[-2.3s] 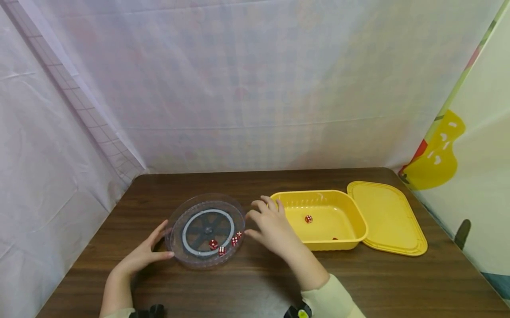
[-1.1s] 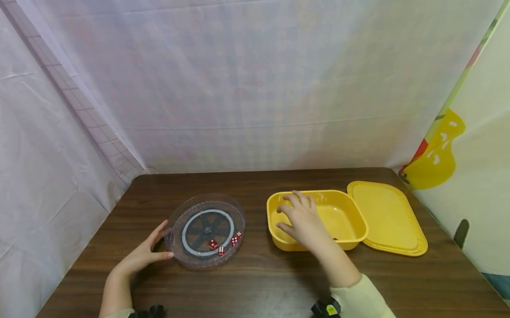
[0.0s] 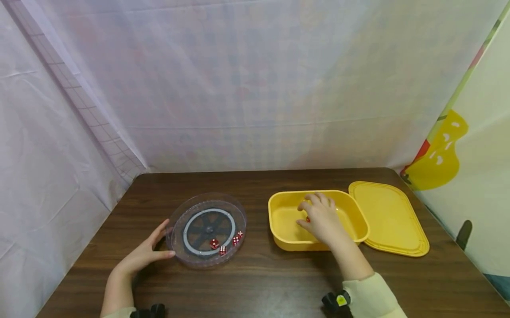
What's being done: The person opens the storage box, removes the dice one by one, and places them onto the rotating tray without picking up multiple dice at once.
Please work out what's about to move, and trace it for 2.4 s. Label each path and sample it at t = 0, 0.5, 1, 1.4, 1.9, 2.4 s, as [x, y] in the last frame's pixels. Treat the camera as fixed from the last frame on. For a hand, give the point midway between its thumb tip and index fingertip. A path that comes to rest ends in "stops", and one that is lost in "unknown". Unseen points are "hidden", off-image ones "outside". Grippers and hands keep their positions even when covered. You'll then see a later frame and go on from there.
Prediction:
right hand: [304, 215] [311, 215] [313, 215] [314, 216] [315, 219] [315, 220]

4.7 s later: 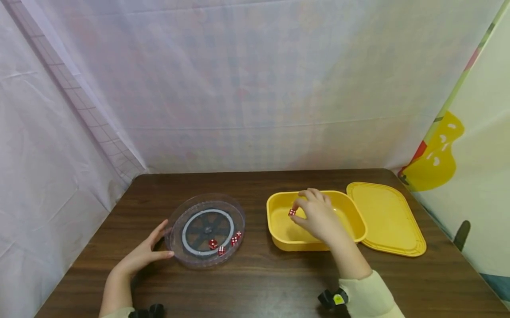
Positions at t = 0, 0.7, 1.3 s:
red die with white dots: [292, 213] [274, 215] [255, 221]
right hand: [298, 214] [282, 216] [263, 221]

